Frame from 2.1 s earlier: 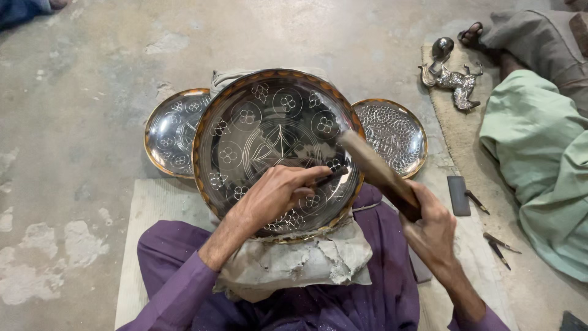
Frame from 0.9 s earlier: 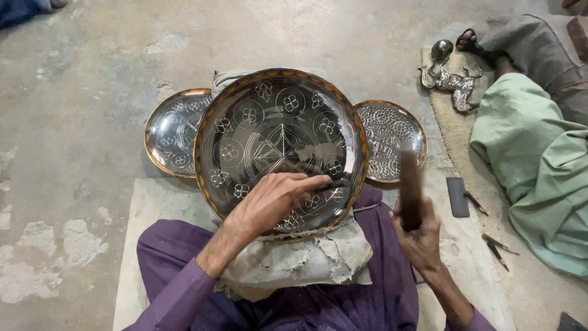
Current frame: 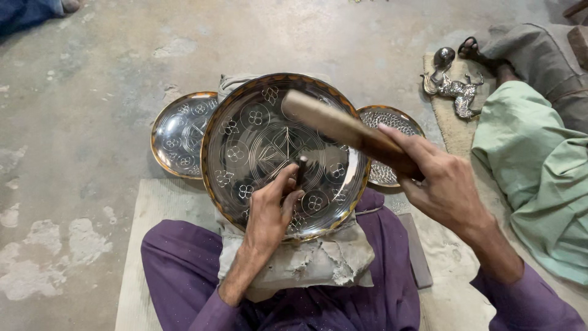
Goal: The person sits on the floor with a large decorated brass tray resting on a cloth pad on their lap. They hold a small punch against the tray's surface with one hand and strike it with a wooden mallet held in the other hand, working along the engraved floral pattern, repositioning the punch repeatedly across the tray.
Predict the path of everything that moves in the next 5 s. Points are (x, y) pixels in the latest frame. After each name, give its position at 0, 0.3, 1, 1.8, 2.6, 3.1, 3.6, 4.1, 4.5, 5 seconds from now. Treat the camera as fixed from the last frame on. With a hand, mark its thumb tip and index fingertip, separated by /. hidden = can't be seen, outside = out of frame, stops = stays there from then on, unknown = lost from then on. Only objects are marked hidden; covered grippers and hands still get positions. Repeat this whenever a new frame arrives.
long wooden mallet stick: (358, 136) (328, 124) (357, 144) (380, 128) (366, 158) (404, 168) (381, 211) (371, 197) (389, 137) (348, 146)
small dark metal punch: (300, 174) (292, 173) (296, 173) (312, 176) (315, 181) (323, 186) (328, 202) (325, 196) (310, 184) (299, 181)
left hand: (299, 192)/(296, 164) (297, 192)/(287, 165) (302, 187)/(299, 165) (307, 192)/(311, 164) (311, 195)/(318, 167) (311, 202)/(325, 175) (314, 212)/(337, 196) (310, 208)/(328, 186) (303, 201)/(307, 173) (299, 200)/(296, 174)
right hand: (399, 171)/(385, 123) (382, 162)/(354, 108) (381, 161)/(352, 120) (389, 171)/(395, 139) (394, 193)/(387, 165) (393, 204)/(397, 184) (387, 225)/(392, 206) (396, 217)/(397, 200) (383, 186)/(388, 154) (381, 165)/(365, 126)

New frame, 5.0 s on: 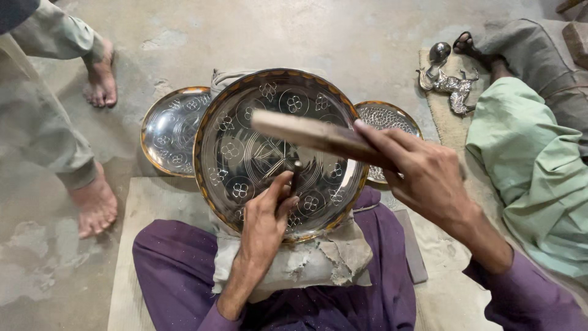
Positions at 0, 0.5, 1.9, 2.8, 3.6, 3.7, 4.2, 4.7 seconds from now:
long wooden mallet stick: (345, 143) (340, 147) (367, 127) (366, 148) (419, 179) (371, 198) (375, 211) (403, 165)
small dark metal punch: (295, 178) (282, 184) (307, 177) (306, 177) (319, 192) (325, 197) (321, 199) (315, 186)
left hand: (295, 198)/(292, 171) (290, 201)/(281, 177) (301, 196)/(303, 168) (300, 199)/(303, 169) (303, 207)/(322, 181) (305, 209)/(327, 186) (291, 207)/(326, 191) (300, 203)/(312, 175)
right hand: (377, 162)/(362, 122) (359, 155)/(337, 125) (394, 178)/(389, 126) (403, 177)/(391, 137) (394, 205)/(404, 189) (400, 223)/(395, 198) (393, 237)/(396, 212) (407, 200)/(417, 162)

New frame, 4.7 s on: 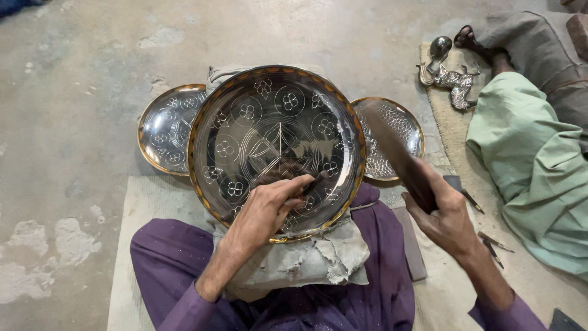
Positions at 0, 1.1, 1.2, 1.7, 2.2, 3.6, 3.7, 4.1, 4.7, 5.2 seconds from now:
long wooden mallet stick: (402, 162) (346, 147) (308, 132) (363, 142) (337, 122) (359, 159) (366, 159) (427, 201) (377, 170) (358, 156)
small dark metal punch: (313, 184) (277, 186) (275, 186) (287, 181) (294, 179) (310, 182) (314, 186) (322, 201) (304, 185) (287, 189)
left hand: (298, 201)/(310, 172) (286, 202)/(272, 176) (290, 202)/(274, 181) (296, 196)/(285, 170) (298, 199)/(293, 170) (301, 202)/(302, 175) (302, 205)/(308, 178) (305, 214)/(325, 193) (298, 204)/(299, 176) (295, 203)/(285, 175)
right hand: (406, 197)/(417, 159) (358, 159)/(321, 129) (353, 158)/(327, 109) (388, 152)/(357, 117) (384, 163)/(355, 111) (402, 176)/(386, 145) (400, 196)/(389, 161) (401, 211)/(413, 194) (414, 191)/(387, 150) (369, 163)/(335, 137)

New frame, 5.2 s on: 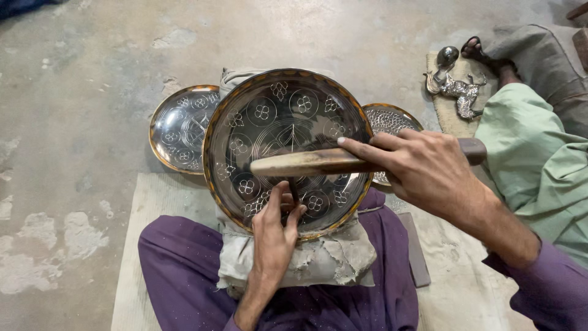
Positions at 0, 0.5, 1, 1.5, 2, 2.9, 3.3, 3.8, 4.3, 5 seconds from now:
long wooden mallet stick: (366, 160) (373, 159) (334, 126) (345, 145) (364, 161) (405, 193) (360, 147) (319, 142) (326, 131) (347, 140)
small dark metal punch: (294, 191) (292, 187) (293, 186) (299, 188) (318, 187) (298, 183) (290, 187) (291, 187) (300, 186) (303, 186)
left hand: (301, 205)/(292, 177) (303, 205)/(290, 179) (303, 204)/(294, 179) (306, 205)/(297, 178) (310, 208)/(317, 179) (305, 207)/(297, 175) (302, 205)/(289, 180) (302, 207)/(288, 181) (303, 207)/(296, 180) (307, 208)/(303, 181)
right hand: (376, 168)/(343, 141) (393, 165)/(352, 139) (382, 161)/(359, 110) (380, 159)/(353, 121) (404, 180)/(383, 143) (409, 228)/(416, 193) (376, 195)/(386, 151) (359, 163)/(331, 123) (367, 162)/(345, 112) (392, 170)/(366, 122)

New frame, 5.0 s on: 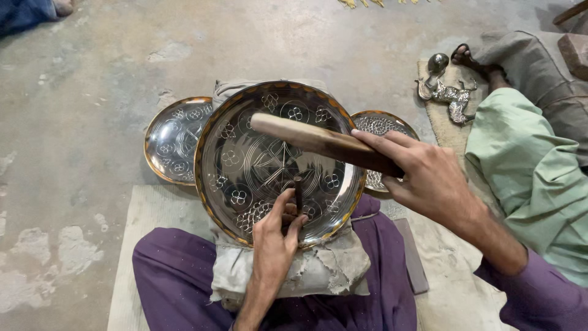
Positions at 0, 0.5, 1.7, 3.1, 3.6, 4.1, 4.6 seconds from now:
long wooden mallet stick: (340, 147) (350, 158) (383, 198) (325, 157) (352, 153) (372, 185) (397, 231)
small dark metal punch: (299, 194) (302, 194) (310, 195) (283, 204) (308, 199) (316, 208) (331, 224)
left hand: (303, 216)/(298, 189) (304, 219)/(298, 190) (304, 216)/(308, 189) (298, 220)/(283, 204) (304, 221)/(303, 191) (309, 226)/(317, 196) (310, 239)/(333, 215)
right hand: (386, 176)/(358, 129) (373, 187)/(355, 139) (402, 233)/(402, 191) (364, 178)/(331, 140) (395, 184)/(373, 140) (405, 215)/(393, 175) (408, 249)/(415, 221)

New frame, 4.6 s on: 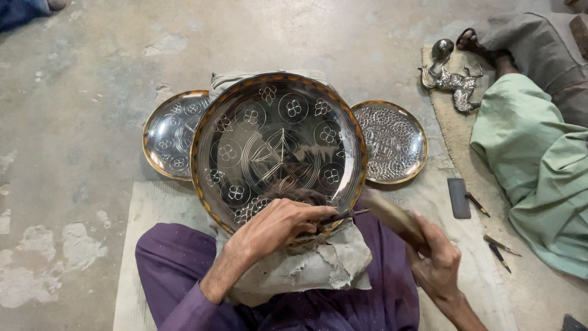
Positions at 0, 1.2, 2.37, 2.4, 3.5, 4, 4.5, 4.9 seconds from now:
long wooden mallet stick: (400, 223) (374, 159) (385, 148) (384, 153) (348, 150) (356, 158) (340, 153) (351, 160)
small dark metal punch: (333, 218) (310, 197) (210, 180) (209, 177) (279, 191) (279, 196) (269, 201) (273, 200)
left hand: (311, 233)/(334, 208) (302, 218)/(304, 189) (233, 192)/(212, 176) (232, 189)/(212, 173) (286, 214)/(274, 185) (285, 215)/(272, 186) (285, 218)/(264, 195) (287, 216)/(264, 190)
right hand: (411, 241)/(418, 213) (398, 193)/(389, 151) (366, 175)/(372, 153) (365, 178)/(371, 156) (367, 193)/(366, 147) (362, 164)/(326, 141) (349, 149)/(311, 137) (361, 165)/(323, 143)

